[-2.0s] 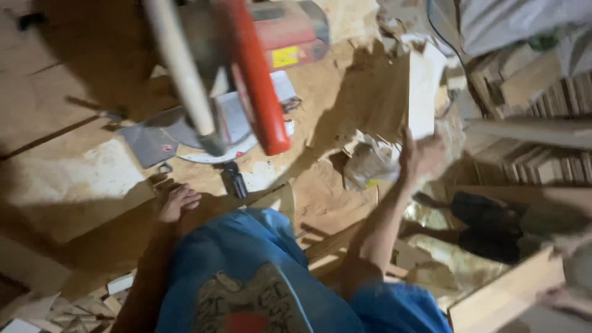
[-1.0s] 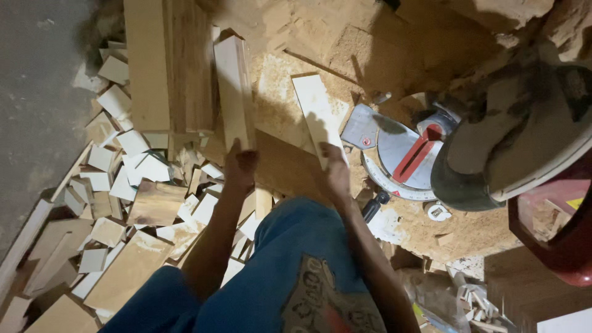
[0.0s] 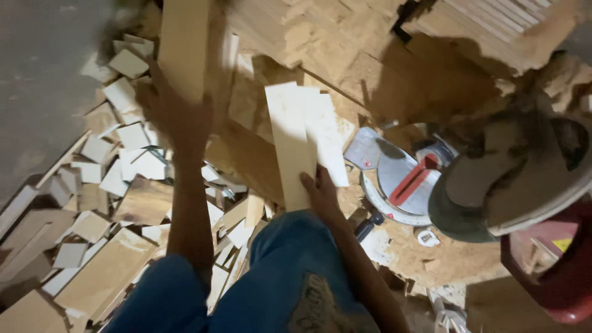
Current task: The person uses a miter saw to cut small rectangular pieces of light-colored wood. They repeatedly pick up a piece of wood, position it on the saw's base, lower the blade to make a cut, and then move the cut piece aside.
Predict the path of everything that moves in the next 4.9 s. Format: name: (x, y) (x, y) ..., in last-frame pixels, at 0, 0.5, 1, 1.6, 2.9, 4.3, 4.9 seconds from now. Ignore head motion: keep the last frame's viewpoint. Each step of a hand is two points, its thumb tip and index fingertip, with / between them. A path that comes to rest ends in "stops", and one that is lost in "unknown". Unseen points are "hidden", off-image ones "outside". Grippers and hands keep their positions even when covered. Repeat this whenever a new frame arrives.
small stack of pale wooden boards: (292, 143) (311, 131) (360, 193) (375, 153) (374, 150) (396, 159) (341, 154)
left hand: (210, 96)/(154, 63) (302, 137)/(280, 135) (360, 189)/(359, 176) (316, 129)/(308, 128) (327, 137)/(326, 129) (343, 136)/(336, 121) (322, 131)/(336, 117)
right hand: (304, 174)/(311, 164) (298, 193)/(330, 165) (348, 189)/(338, 192) (377, 156)/(365, 161) (410, 187)/(426, 183) (403, 181)/(411, 172) (410, 187)/(418, 178)

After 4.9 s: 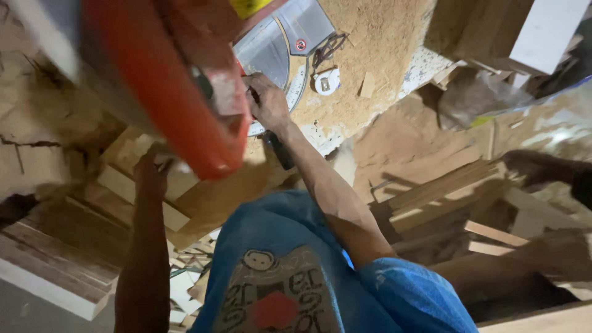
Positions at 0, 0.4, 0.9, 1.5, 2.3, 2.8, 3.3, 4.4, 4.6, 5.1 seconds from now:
miter saw with red handle: (166, 65) (166, 65) (119, 73) (123, 102) (122, 104) (154, 109) (194, 108) outside stops
small stack of pale wooden boards: (183, 162) (180, 122) (163, 132) (181, 122) (177, 122) (181, 120) (183, 119) (196, 118) (200, 133) (194, 147)
left hand: (169, 160)/(157, 140) (191, 147)/(175, 134) (165, 150)/(166, 140) (194, 136)/(187, 128) (189, 138)/(186, 130) (192, 134)/(188, 127) (191, 130)/(188, 126) (169, 152)/(160, 158) (179, 158)/(171, 160) (203, 164)/(194, 171)
right hand: (245, 96)/(239, 80) (226, 149)/(244, 136) (13, 114)/outside (102, 171)/(85, 97) (136, 175)/(124, 110) (173, 179)/(188, 119) (214, 182)/(243, 125) (268, 104)/(269, 77) (260, 100)/(257, 90) (307, 116)/(306, 108)

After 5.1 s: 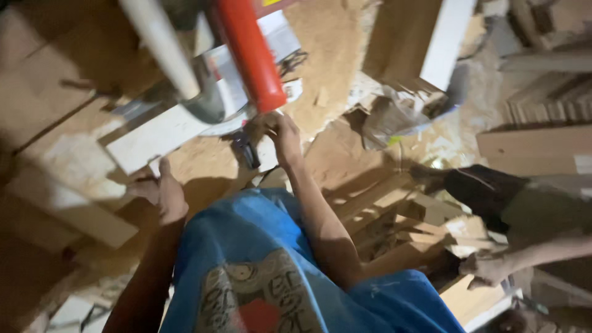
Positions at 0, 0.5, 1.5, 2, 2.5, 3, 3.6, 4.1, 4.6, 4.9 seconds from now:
thin pale wooden board: (74, 205) (74, 205) (74, 205) (82, 195) (91, 223) (98, 145) (99, 144) (106, 137) (105, 138) (117, 132)
small stack of pale wooden boards: (162, 136) (166, 138) (151, 146) (125, 131) (91, 145) (95, 161) (96, 153) (103, 144) (99, 148) (110, 139)
left hand: (172, 154)/(155, 166) (178, 128)/(181, 131) (118, 172)/(130, 171) (99, 181)/(60, 213) (64, 220)/(105, 222) (88, 165)/(66, 175) (91, 163)/(83, 162) (97, 158)/(86, 161) (107, 145)/(76, 145) (96, 150)/(79, 147)
right hand: (276, 114)/(274, 108) (387, 134)/(390, 136) (168, 132)/(180, 129) (144, 147)/(156, 131) (134, 228)/(107, 185) (148, 147)/(105, 113) (143, 142)/(92, 117) (153, 135)/(111, 108) (133, 127)/(94, 99) (152, 123)/(146, 106)

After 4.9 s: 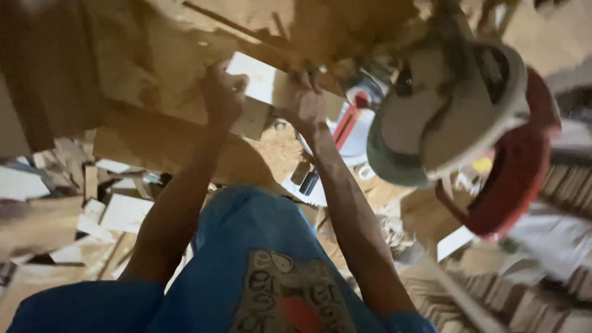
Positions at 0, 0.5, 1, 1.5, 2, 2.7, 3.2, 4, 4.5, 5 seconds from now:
miter saw with red handle: (458, 125) (458, 125) (458, 125) (458, 125) (458, 125) (458, 125) (472, 125) (430, 138) (427, 134) (425, 135)
thin pale wooden board: (264, 81) (287, 98) (313, 105) (317, 104) (317, 102) (316, 101) (311, 101) (315, 99) stops
small stack of pale wooden boards: (264, 85) (287, 101) (313, 108) (316, 108) (315, 105) (316, 105) (311, 104) (315, 102) stops
left hand: (242, 78)/(232, 61) (247, 81)/(223, 71) (279, 90)/(258, 80) (274, 92)/(259, 80) (271, 89)/(260, 73) (272, 90)/(259, 70) (272, 88)/(261, 77) (277, 90)/(265, 79) (277, 92)/(261, 69) (300, 122)/(307, 104)
right hand: (288, 101)/(293, 86) (301, 175)/(323, 154) (350, 155)/(352, 158) (351, 131)/(360, 128) (355, 137)/(351, 128) (363, 148)/(382, 150) (512, 138)/(560, 124) (438, 170)/(503, 156) (434, 172)/(487, 158) (421, 174)/(479, 164)

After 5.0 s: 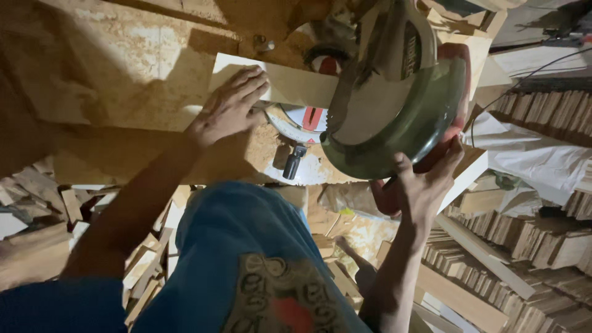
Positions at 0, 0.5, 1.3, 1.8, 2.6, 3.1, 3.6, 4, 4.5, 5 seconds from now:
miter saw with red handle: (398, 102) (425, 89) (391, 102) (375, 104) (314, 128) (281, 126) (367, 111) (408, 112) (431, 99) (431, 99)
thin pale wooden board: (277, 81) (277, 79) (278, 82) (276, 79) (285, 79) (263, 86) (276, 73) (273, 82) (245, 69) (230, 91)
small stack of pale wooden boards: (277, 85) (285, 78) (278, 84) (267, 89) (265, 97) (225, 97) (281, 73) (295, 92) (271, 82) (268, 109)
left hand: (264, 107)/(268, 86) (258, 91)/(269, 85) (254, 100)/(270, 88) (256, 101)/(273, 84) (273, 83)/(282, 84) (246, 96)/(258, 98) (257, 91)/(266, 85) (231, 85)/(206, 69) (206, 61)/(185, 53) (218, 92)/(198, 87)
right hand: (391, 152)/(453, 130) (444, 144)/(483, 107) (388, 166)/(440, 129) (366, 172)/(414, 146) (205, 120)/(198, 107) (181, 74)/(169, 118) (374, 168)/(393, 157) (401, 183)/(425, 172) (333, 133)/(353, 115) (328, 135)/(335, 115)

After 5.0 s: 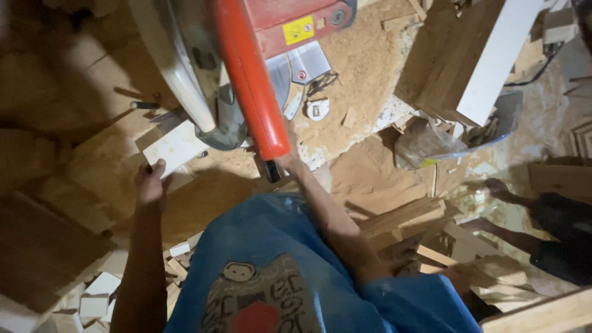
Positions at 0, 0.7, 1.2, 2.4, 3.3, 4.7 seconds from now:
thin pale wooden board: (180, 145) (188, 151) (227, 173) (425, 65) (173, 179) (94, 221)
small stack of pale wooden boards: (181, 148) (188, 154) (227, 177) (421, 69) (392, 93) (392, 93)
left hand: (164, 154)/(160, 157) (180, 145)/(199, 149) (209, 174)/(213, 170) (252, 173)/(242, 166) (189, 181)/(190, 171) (24, 278)/outside
right hand: (261, 127)/(263, 103) (424, 151)/(418, 145) (283, 160)/(292, 142) (381, 109)/(415, 120) (223, 211)/(222, 184) (220, 201)/(226, 180)

